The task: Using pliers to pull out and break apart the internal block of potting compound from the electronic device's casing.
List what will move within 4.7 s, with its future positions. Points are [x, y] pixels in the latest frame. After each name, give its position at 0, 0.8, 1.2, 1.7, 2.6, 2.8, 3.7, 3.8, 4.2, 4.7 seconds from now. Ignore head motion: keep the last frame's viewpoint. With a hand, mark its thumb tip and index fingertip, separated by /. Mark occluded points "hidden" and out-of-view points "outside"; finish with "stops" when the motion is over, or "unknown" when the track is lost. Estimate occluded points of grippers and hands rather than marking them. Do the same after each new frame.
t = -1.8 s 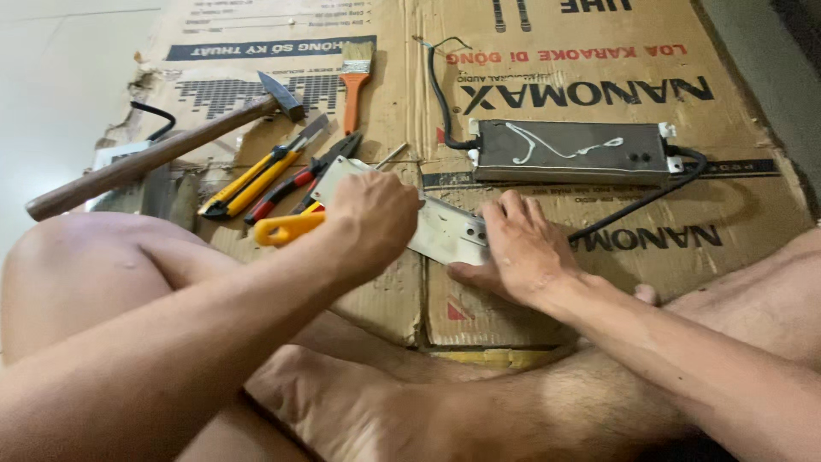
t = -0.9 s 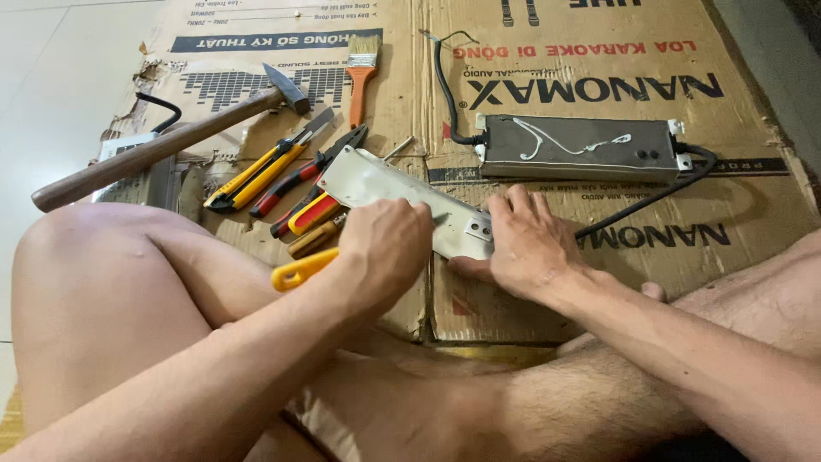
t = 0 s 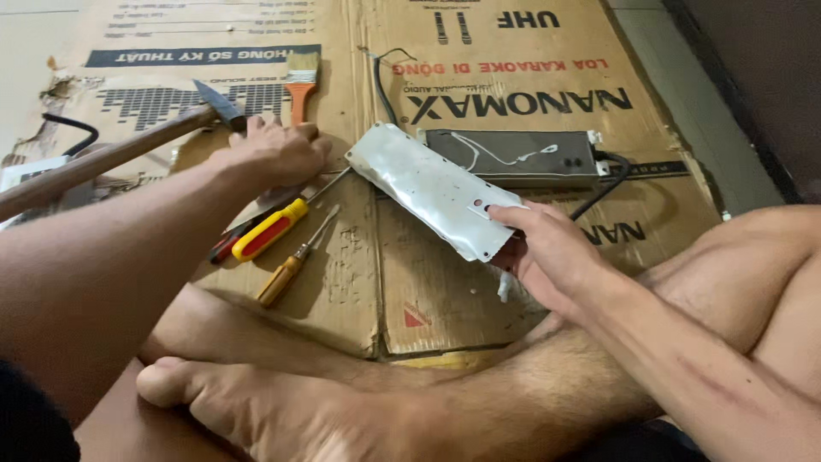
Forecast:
silver metal cover plate: [434, 190] [428, 229] [422, 228] [426, 236] [433, 213] [431, 211] [385, 188] [414, 176] [629, 93] [624, 114]
orange-handled paintbrush: [300, 87] [300, 92] [316, 108] [431, 226] [302, 199] [411, 224] [240, 165] [242, 166] [245, 171] [239, 183]
left hand: [329, 139]/[316, 142] [330, 141]/[308, 143] [295, 126]/[294, 120] [395, 195]/[392, 218] [266, 172]/[261, 177] [356, 180]/[369, 192] [262, 190]/[259, 192] [263, 192]/[258, 190] [264, 195]/[260, 219] [319, 271]/[298, 261]
right hand: [485, 207]/[484, 199] [538, 182]/[490, 219] [518, 198]/[478, 218] [513, 206]/[489, 226] [521, 186]/[527, 204] [511, 189]/[504, 205] [447, 232]/[451, 249] [480, 190]/[482, 205] [677, 117]/[651, 115] [474, 184]/[495, 115]

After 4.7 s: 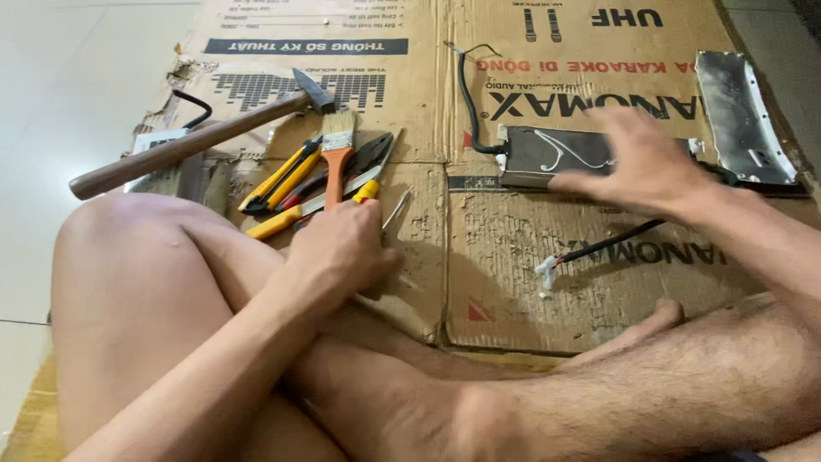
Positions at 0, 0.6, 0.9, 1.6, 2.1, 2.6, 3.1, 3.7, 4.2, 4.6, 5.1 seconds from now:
knife with yellow handle: [305, 208] [305, 208] [305, 208] [302, 205] [300, 203] [322, 204] [331, 213] [358, 182] [330, 152] [231, 157] [265, 174]
orange-handled paintbrush: [336, 157] [336, 157] [336, 157] [319, 145] [321, 154] stops
grey potted power supply with cables: [595, 158] [574, 234] [578, 221] [580, 237] [578, 236] [594, 227] [593, 227] [593, 228] [593, 227] [593, 226] [600, 215]
red and black pliers: [353, 167] [353, 167] [353, 167] [353, 167] [367, 183] [365, 195] [352, 203] [352, 203] [352, 203] [359, 188] [363, 184]
small amber-handled screwdriver: [385, 226] [419, 229] [414, 245] [453, 277] stops
left hand: [391, 253]/[371, 241] [423, 241]/[407, 261] [410, 217]/[406, 223] [363, 191]/[325, 174] [370, 201]/[354, 187] [397, 174]/[354, 163] [385, 204]/[365, 189] [360, 210]/[342, 204] [348, 170]/[343, 169] [364, 211]/[341, 186] [348, 204]/[341, 207]
right hand: [554, 183]/[584, 114] [491, 266]/[514, 198] [499, 232]/[530, 175] [458, 244]/[457, 218] [467, 230]/[467, 211] [489, 237]/[519, 172] [488, 239]/[520, 173] [487, 239]/[520, 173] [491, 238]/[520, 172] [478, 233]/[510, 161] [493, 214]/[534, 154]

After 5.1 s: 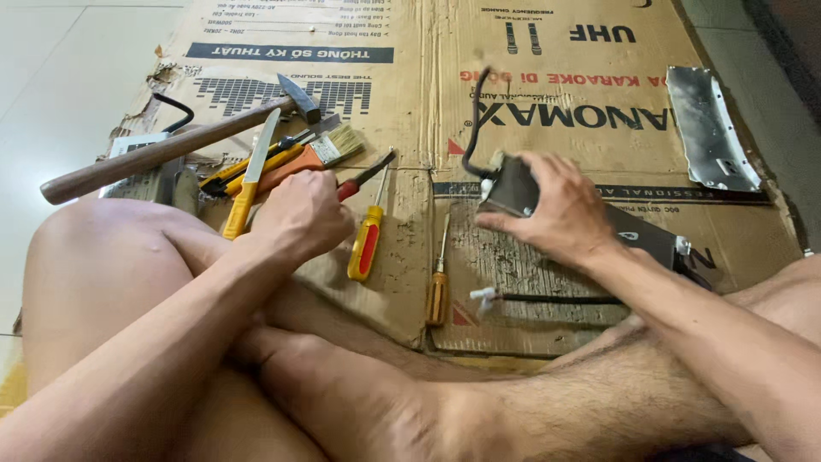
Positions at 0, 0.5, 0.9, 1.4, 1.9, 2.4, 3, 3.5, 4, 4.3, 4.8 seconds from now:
grey potted power supply with cables: [580, 218] [601, 204] [600, 207] [589, 214] [580, 232] [583, 223] stops
red and black pliers: [349, 187] [457, 223] [458, 207] [445, 224] [430, 239] [443, 227] [450, 234] [452, 238] [459, 229] stops
left hand: [334, 208]/[326, 211] [449, 253]/[457, 248] [429, 242]/[447, 245] [413, 254]/[445, 232] [408, 270]/[414, 262] [413, 250]/[420, 241] [434, 260]/[448, 239] [446, 270]/[439, 256] [450, 253]/[436, 235] [448, 254]/[439, 235] [456, 258]/[445, 235]
right hand: [477, 217]/[517, 160] [511, 199]/[560, 133] [506, 202]/[549, 140] [492, 225]/[523, 156] [488, 241]/[497, 180] [490, 232]/[508, 166] [484, 221]/[519, 159] [485, 222]/[516, 166] [491, 213]/[519, 165] [493, 228]/[511, 173] [490, 225]/[508, 172]

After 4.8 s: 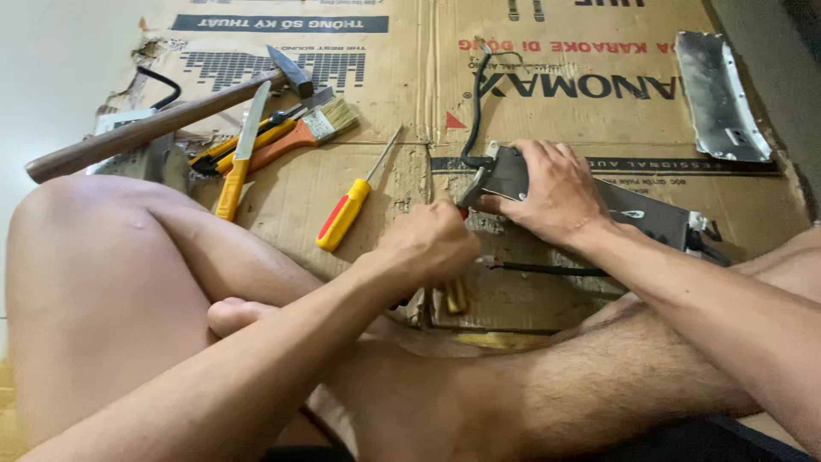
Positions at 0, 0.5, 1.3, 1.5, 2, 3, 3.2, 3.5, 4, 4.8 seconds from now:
grey potted power supply with cables: [589, 200] [586, 201] [575, 215] [569, 209] [544, 212] [542, 211] [544, 209] [544, 215] [548, 212] [542, 216]
red and black pliers: [462, 207] [463, 205] [384, 140] stops
small amber-handled screwdriver: [454, 290] [454, 290] [438, 242] [438, 223] [428, 182] [422, 177] [421, 176] [423, 179] [424, 184] hidden
left hand: [455, 237]/[443, 214] [458, 244]/[445, 237] [447, 286]/[425, 268] [446, 247]/[419, 246] [415, 194]/[399, 214] [440, 164]/[427, 178] [417, 189]/[421, 195] [445, 193]/[436, 204] [420, 198]/[422, 204] [430, 209]/[421, 220]
right hand: [490, 204]/[509, 149] [484, 202]/[510, 145] [473, 238]/[497, 171] [465, 227]/[493, 168] [440, 217]/[475, 164] [437, 213]/[475, 167] [435, 214]/[473, 163] [441, 232]/[468, 175] [433, 223]/[471, 170] [438, 226]/[468, 175]

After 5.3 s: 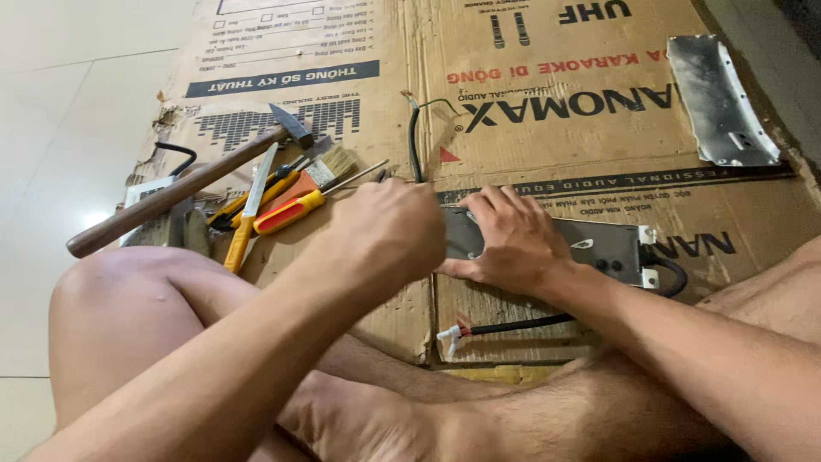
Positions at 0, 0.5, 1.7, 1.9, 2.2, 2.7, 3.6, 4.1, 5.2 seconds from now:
small amber-handled screwdriver: hidden hidden hidden hidden hidden [412, 216] [411, 230] [411, 238] [434, 197]
small grey chunk of potting compound: hidden hidden hidden hidden hidden hidden hidden [478, 187] [522, 168]
left hand: [431, 240]/[419, 251] [450, 208]/[443, 231] [423, 218]/[418, 226] [425, 226]/[412, 238] [435, 216]/[427, 220] [405, 209]/[413, 212] [418, 218]/[423, 225] [406, 239]/[410, 239] [429, 198]/[430, 201]
right hand: [440, 268]/[463, 211] [459, 264]/[467, 218] [436, 266]/[465, 210] [432, 267]/[464, 210] [450, 261]/[470, 209] [431, 257]/[466, 207] [426, 250]/[447, 201] [470, 187]/[492, 183] [447, 262]/[476, 207]

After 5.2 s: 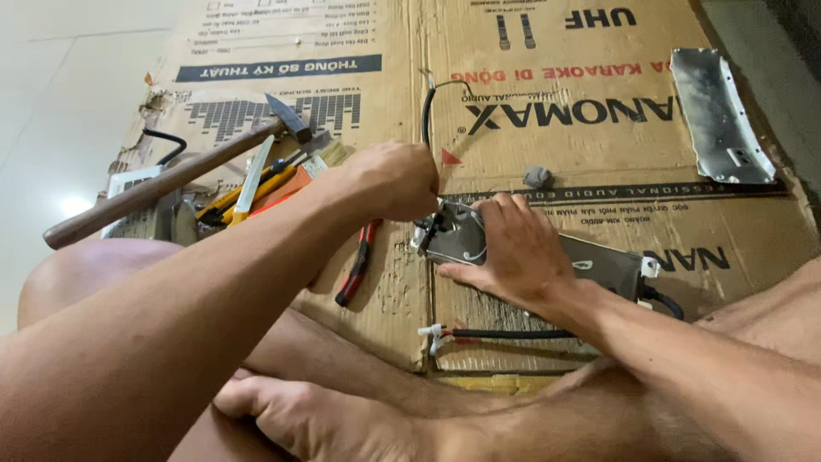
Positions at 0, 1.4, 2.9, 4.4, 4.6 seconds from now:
grey potted power supply with cables: [535, 254] [538, 256] [517, 226] [494, 200] [496, 200]
small amber-handled screwdriver: [436, 200] hidden [423, 254] [455, 279] hidden
left hand: [431, 201]/[432, 204] [436, 211]/[433, 219] [399, 253]/[396, 256] [433, 283]/[434, 288] [462, 260]/[452, 264]
right hand: [447, 268]/[478, 213] [447, 271]/[480, 211] [490, 226]/[583, 195] [471, 214]/[525, 203] [473, 213]/[527, 205]

